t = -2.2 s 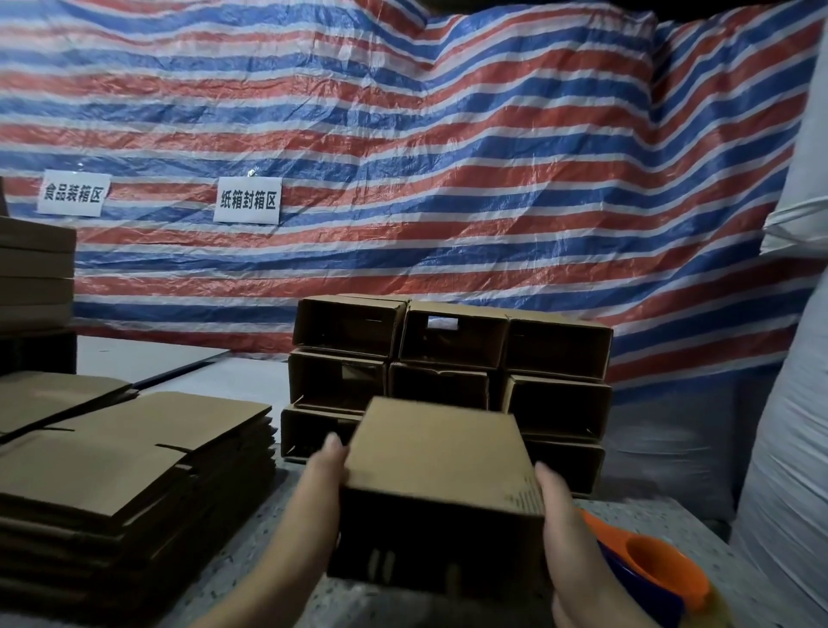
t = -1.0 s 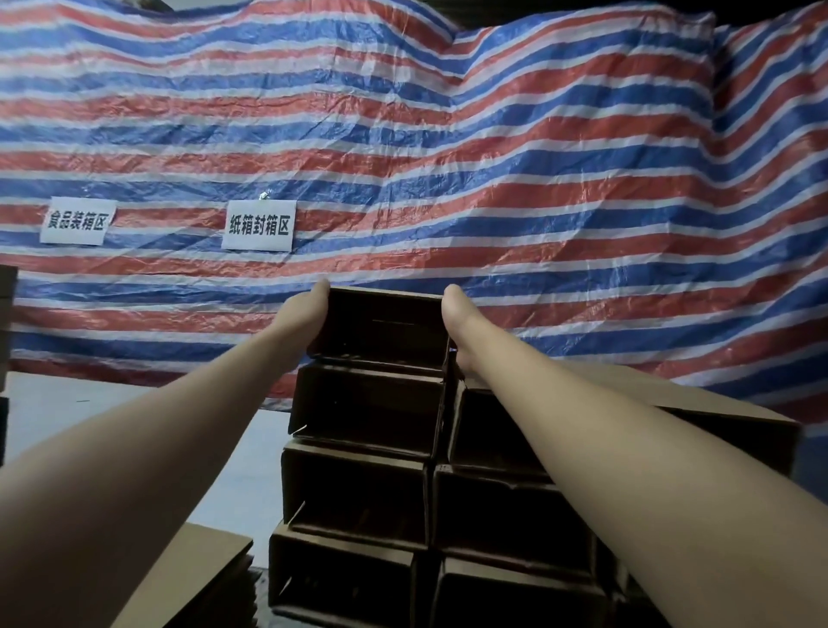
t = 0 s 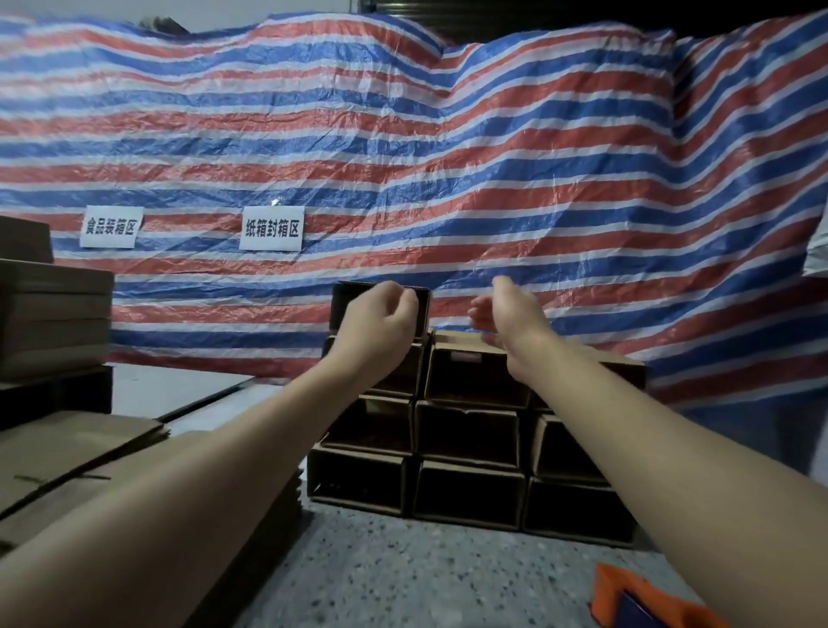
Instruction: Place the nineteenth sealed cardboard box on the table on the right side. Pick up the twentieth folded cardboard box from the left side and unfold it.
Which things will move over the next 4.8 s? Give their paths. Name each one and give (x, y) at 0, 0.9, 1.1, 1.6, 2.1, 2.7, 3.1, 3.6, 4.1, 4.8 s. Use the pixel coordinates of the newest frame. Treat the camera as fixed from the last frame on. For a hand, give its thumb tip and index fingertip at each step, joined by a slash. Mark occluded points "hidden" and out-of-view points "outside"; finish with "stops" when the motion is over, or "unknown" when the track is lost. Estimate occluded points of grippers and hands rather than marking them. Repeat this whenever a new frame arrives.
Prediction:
brown cardboard box: (110, 486) (110, 486) (110, 486) (137, 530) (128, 555) (295, 500) (462, 561) (459, 609) (463, 623) (503, 627)
left hand: (410, 287)/(416, 307) (336, 543)/(322, 493) (257, 501)/(225, 450) (216, 569)/(213, 525) (201, 585)/(210, 558) (203, 379)/(205, 388) (365, 386)/(378, 403) (373, 457)/(382, 471) (380, 437)/(389, 466) (417, 467)/(443, 469)
right hand: (499, 278)/(473, 304) (502, 590)/(475, 622) (484, 601)/outside (479, 613)/outside (459, 596)/(451, 625) (458, 347)/(449, 366) (581, 397)/(565, 432) (559, 466)/(553, 503) (566, 468)/(552, 491) (590, 484)/(550, 498)

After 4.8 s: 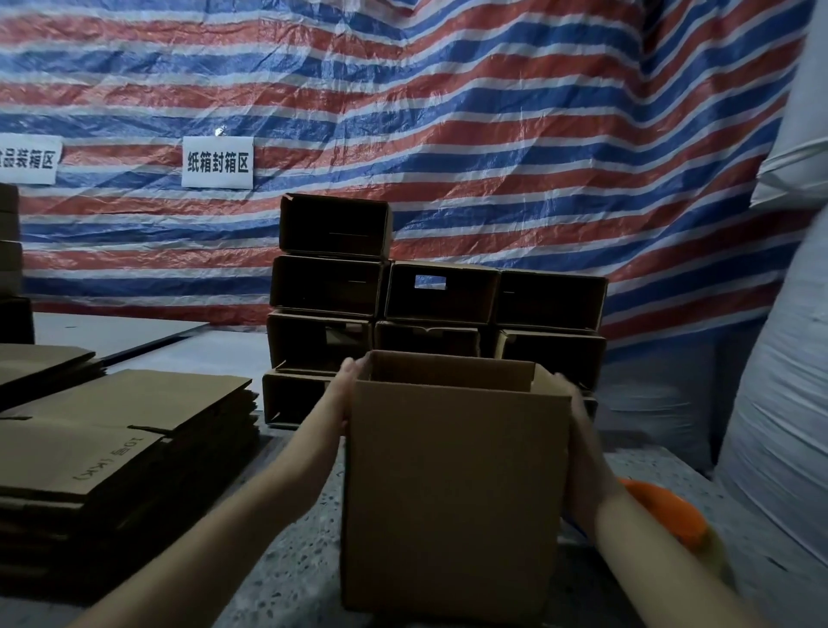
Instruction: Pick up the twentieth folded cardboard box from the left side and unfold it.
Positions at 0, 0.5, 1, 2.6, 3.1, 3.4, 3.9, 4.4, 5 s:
left hand: (371, 359)/(400, 365) (359, 374)/(401, 401) (374, 376)/(404, 406) (359, 378)/(382, 399) unknown
right hand: (546, 371)/(507, 392) (543, 377)/(505, 399) (553, 386)/(509, 409) (551, 379)/(512, 410) unknown

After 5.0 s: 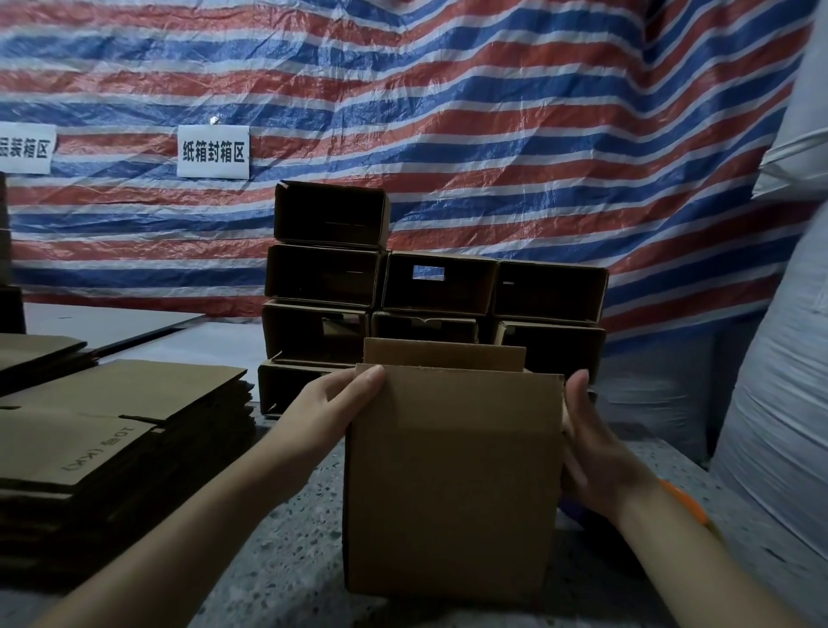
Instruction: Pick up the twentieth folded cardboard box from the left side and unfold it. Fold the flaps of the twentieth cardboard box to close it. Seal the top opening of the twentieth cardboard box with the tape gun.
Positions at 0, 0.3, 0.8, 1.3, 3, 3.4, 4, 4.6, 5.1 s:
brown cardboard box: (453, 474) (451, 481) (451, 484) (451, 487) (461, 491) (452, 486) (445, 478) stops
orange and blue tape gun: (677, 509) (677, 509) (677, 509) (677, 509) (619, 373) (500, 292) (505, 326) (488, 322) (485, 323)
left hand: (386, 368)/(395, 377) (389, 385)/(367, 348) (389, 385)/(374, 326) (397, 374)/(396, 389) (510, 433)/(491, 385) (509, 434)/(486, 391) (503, 377)/(458, 357) (399, 279)/(395, 309) (395, 312)/(404, 325)
right hand: (564, 368)/(494, 363) (507, 399)/(490, 361) (517, 395)/(501, 365) (510, 396)/(498, 398) (606, 343)/(619, 378) (507, 221)/(491, 269) (491, 271)/(483, 302) (472, 271)/(469, 308) (466, 269)/(465, 308)

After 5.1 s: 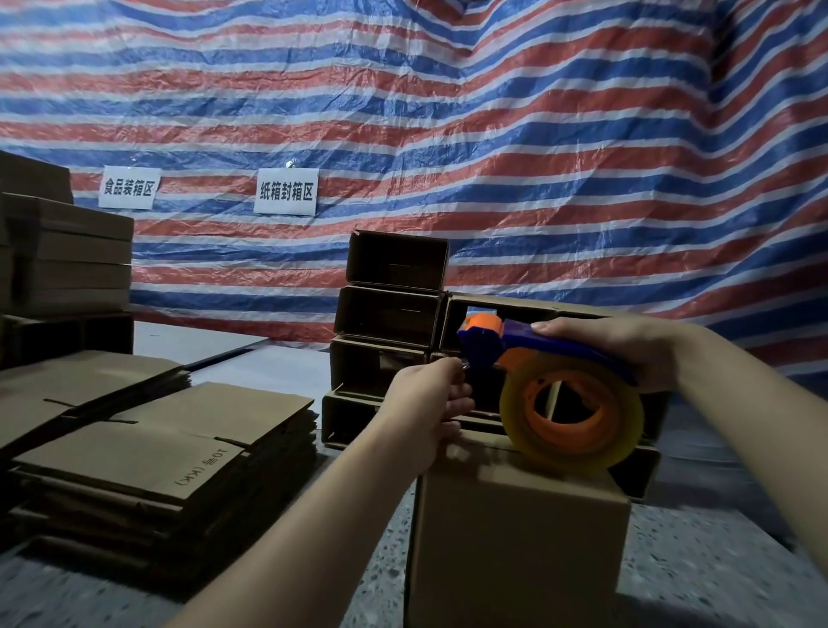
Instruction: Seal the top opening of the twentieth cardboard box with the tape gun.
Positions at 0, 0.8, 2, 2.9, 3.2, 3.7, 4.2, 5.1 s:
brown cardboard box: (517, 541) (517, 541) (517, 541) (515, 544) (516, 542) (519, 537) (534, 548) (532, 547)
orange and blue tape gun: (559, 391) (586, 407) (553, 416) (555, 411) (561, 409) (639, 428) (656, 428) (758, 456)
left hand: (463, 364)/(471, 378) (416, 387)/(423, 400) (419, 444)/(424, 473) (436, 409)/(432, 408) (442, 432)/(442, 417) (443, 419)/(431, 401) (545, 496)/(507, 438) (613, 529)/(559, 445)
right hand: (536, 332)/(530, 363) (532, 359)/(550, 379) (494, 374)/(523, 393) (492, 370)/(516, 389) (499, 372)/(533, 392) (569, 401)/(601, 412) (578, 396)/(611, 411) (648, 410)/(672, 429)

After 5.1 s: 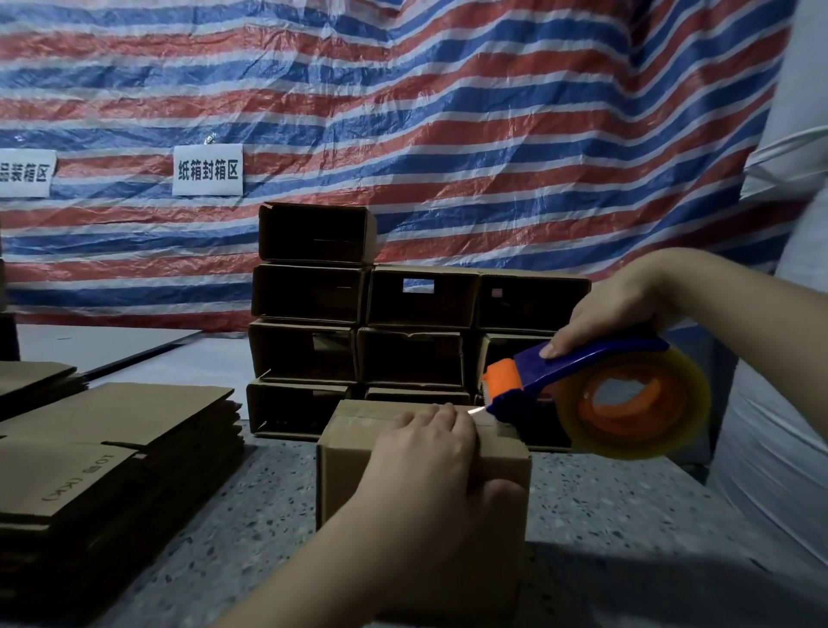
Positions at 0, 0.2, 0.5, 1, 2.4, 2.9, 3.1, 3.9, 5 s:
brown cardboard box: (424, 511) (425, 512) (422, 510) (419, 511) (417, 506) (420, 506) (428, 505) (425, 505) (436, 192)
orange and blue tape gun: (611, 392) (653, 396) (655, 421) (715, 416) (673, 569) stops
left hand: (516, 482)/(472, 406) (519, 481)/(475, 406) (542, 481)/(493, 380) (558, 484)/(516, 396) (543, 483)/(518, 394) (544, 504)/(521, 378) (541, 440)/(507, 346) (360, 554)/(322, 477) (364, 163)/(361, 178)
right hand: (546, 362)/(577, 379) (583, 370)/(611, 383) (573, 388)/(607, 414) (615, 375)/(634, 401) (513, 418)/(482, 439) (507, 442)/(483, 466) (545, 415)/(521, 428) (465, 540)/(523, 469) (512, 160)/(502, 188)

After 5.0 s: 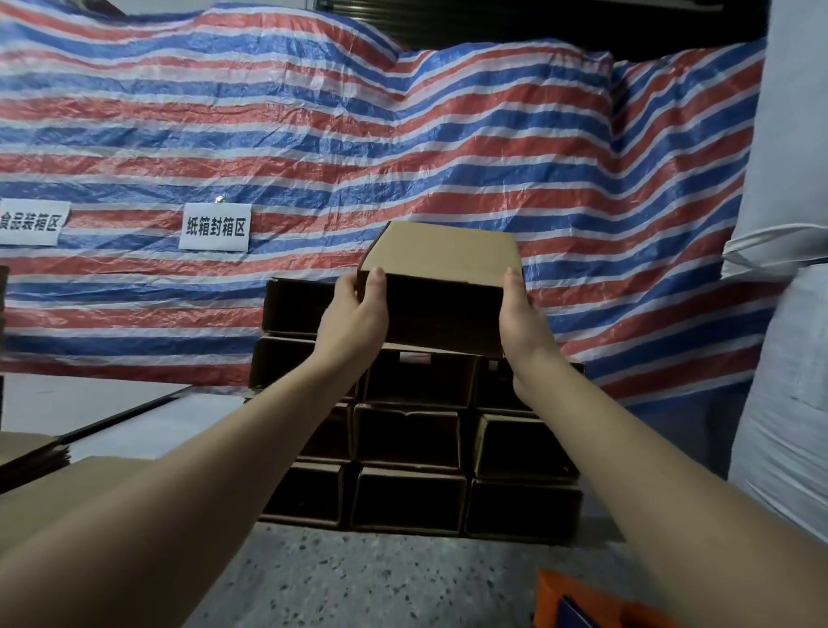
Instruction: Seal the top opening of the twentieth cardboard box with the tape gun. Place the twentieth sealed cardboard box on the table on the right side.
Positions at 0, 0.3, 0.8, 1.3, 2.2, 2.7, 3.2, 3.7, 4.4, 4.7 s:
brown cardboard box: (440, 287) (440, 288) (420, 318) stops
flat folded cardboard box: (58, 492) (58, 492) (58, 492) (58, 492) (58, 492) (105, 501) (146, 499) (292, 445) (441, 520) (422, 562)
left hand: (374, 263)/(369, 271) (391, 277)/(395, 275) (372, 307)/(372, 302) (373, 299)/(360, 303) (206, 534)/(211, 549) (94, 585)/(73, 564) (30, 583)/(32, 563) (68, 354)/(106, 366) (346, 425)/(350, 435) (340, 460)/(341, 478)
right hand: (512, 265)/(501, 282) (498, 259)/(504, 284) (468, 284)/(472, 309) (476, 278)/(488, 299) (362, 521)/(361, 563) (191, 522)/(217, 469) (190, 517)/(253, 427) (375, 343)/(367, 386) (554, 427)/(543, 459) (530, 466)/(523, 497)

